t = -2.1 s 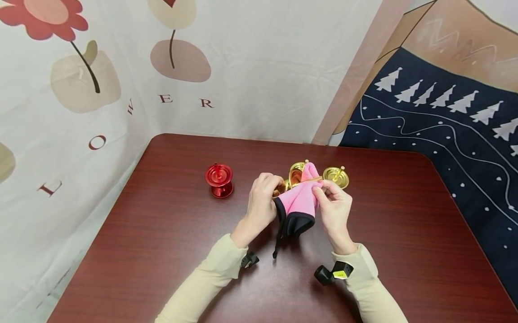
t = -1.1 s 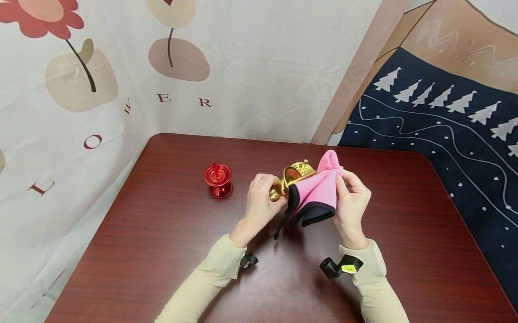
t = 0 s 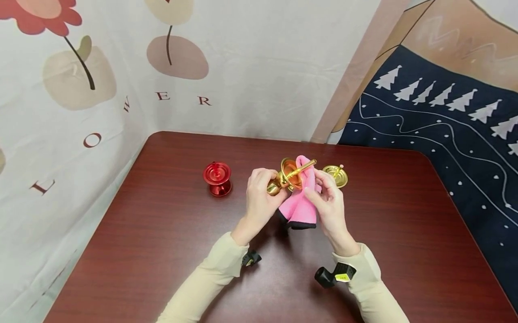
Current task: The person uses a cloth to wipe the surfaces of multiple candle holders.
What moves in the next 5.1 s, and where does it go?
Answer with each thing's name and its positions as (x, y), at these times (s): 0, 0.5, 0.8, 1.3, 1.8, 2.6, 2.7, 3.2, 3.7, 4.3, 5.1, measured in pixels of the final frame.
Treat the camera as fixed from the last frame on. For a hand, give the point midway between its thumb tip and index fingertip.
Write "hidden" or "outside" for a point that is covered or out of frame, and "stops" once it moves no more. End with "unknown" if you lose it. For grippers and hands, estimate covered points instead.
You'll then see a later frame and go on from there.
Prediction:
gold candle holder: (287, 178) (285, 175) (283, 175) (283, 177) (284, 177) (283, 179) (284, 180) (295, 199) (290, 196) (291, 194) (279, 178)
pink cloth with black trim: (301, 201) (301, 201) (307, 196) (310, 186) (312, 192) (309, 200) (312, 200) (319, 198) (325, 204) (321, 204) (307, 210)
left hand: (275, 183) (275, 181) (270, 182) (269, 184) (269, 184) (271, 186) (272, 189) (279, 210) (276, 207) (276, 205) (268, 188)
right hand: (298, 179) (299, 184) (311, 179) (301, 188) (308, 186) (307, 193) (311, 190) (311, 183) (319, 188) (315, 187) (309, 196)

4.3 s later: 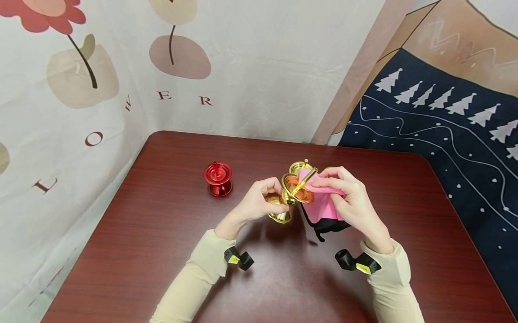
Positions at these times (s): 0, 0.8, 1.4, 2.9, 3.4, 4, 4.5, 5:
gold candle holder: (292, 195) (280, 178) (283, 174) (298, 165) (300, 164) (290, 163) stops
pink cloth with black trim: (322, 205) (308, 210) (295, 213) (302, 203) (302, 204) (302, 203) (301, 195) (304, 199)
left hand: (277, 205) (270, 188) (274, 185) (279, 182) (279, 181) (270, 178) stops
right hand: (316, 188) (311, 197) (297, 189) (308, 183) (308, 183) (305, 189) (297, 187) (308, 188)

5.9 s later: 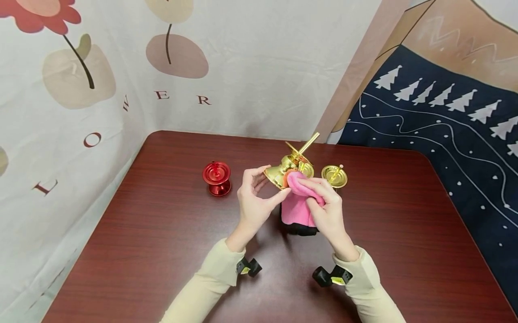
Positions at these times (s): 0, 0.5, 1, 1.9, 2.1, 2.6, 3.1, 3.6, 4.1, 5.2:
gold candle holder: (289, 162) (297, 167) (291, 163) (282, 161) (282, 164) (276, 168) (273, 171) (267, 169) (263, 166) (263, 168)
pink cloth with black trim: (299, 205) (296, 205) (297, 207) (295, 205) (297, 205) (293, 210) (294, 212) (293, 211) (297, 217) (312, 220)
left hand: (271, 179) (273, 182) (269, 178) (266, 176) (269, 177) (268, 179) (266, 179) (261, 175) (256, 174) (255, 174)
right hand: (298, 190) (298, 178) (292, 182) (297, 184) (294, 186) (291, 190) (287, 191) (289, 192) (295, 196) (312, 200)

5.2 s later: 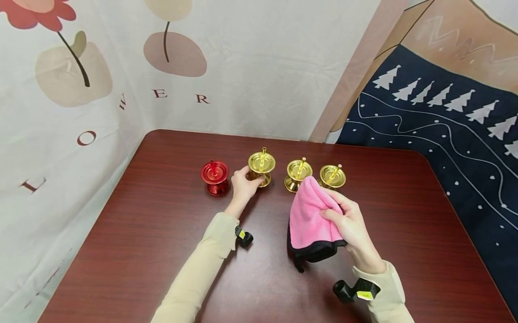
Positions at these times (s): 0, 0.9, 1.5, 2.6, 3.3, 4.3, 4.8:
left hand: (254, 173) (254, 177) (253, 178) (229, 193) (203, 186) (207, 184) (207, 183)

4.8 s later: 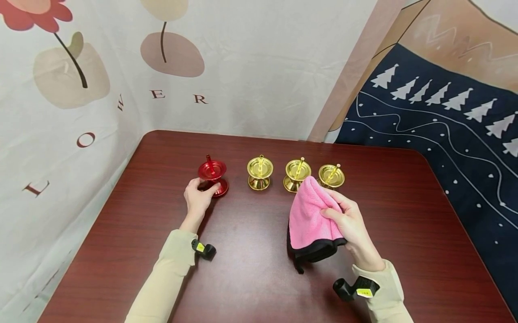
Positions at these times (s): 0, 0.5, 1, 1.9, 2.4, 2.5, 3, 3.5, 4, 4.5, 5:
red candle holder: (213, 175) (212, 175) (213, 175) (233, 175) (251, 181) (253, 182) (263, 184) (267, 184) (269, 184) (273, 184) (274, 184)
pink cloth with black trim: (312, 220) (311, 221) (311, 221) (307, 215) (294, 206) (292, 204) (292, 195) (298, 193) (289, 190) stops
left hand: (206, 184) (204, 183) (203, 184) (223, 185) (239, 190) (241, 191) (251, 193) (254, 191) (258, 190) (265, 191) (266, 191)

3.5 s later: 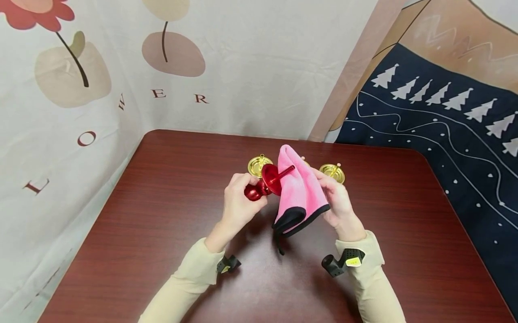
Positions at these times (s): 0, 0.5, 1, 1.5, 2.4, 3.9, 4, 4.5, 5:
red candle holder: (267, 183) (270, 183) (274, 183) (274, 183) (274, 184) (277, 185) (278, 185) (274, 181) (271, 175)
pink cloth with black trim: (299, 192) (290, 189) (292, 190) (293, 190) (292, 193) (300, 196) (300, 196) (307, 193) (288, 199)
left hand: (255, 190) (259, 189) (265, 189) (266, 190) (263, 189) (264, 190) (264, 192) (261, 188) (259, 182)
right hand: (302, 172) (287, 176) (293, 176) (295, 174) (293, 183) (302, 185) (302, 184) (310, 180) (287, 187)

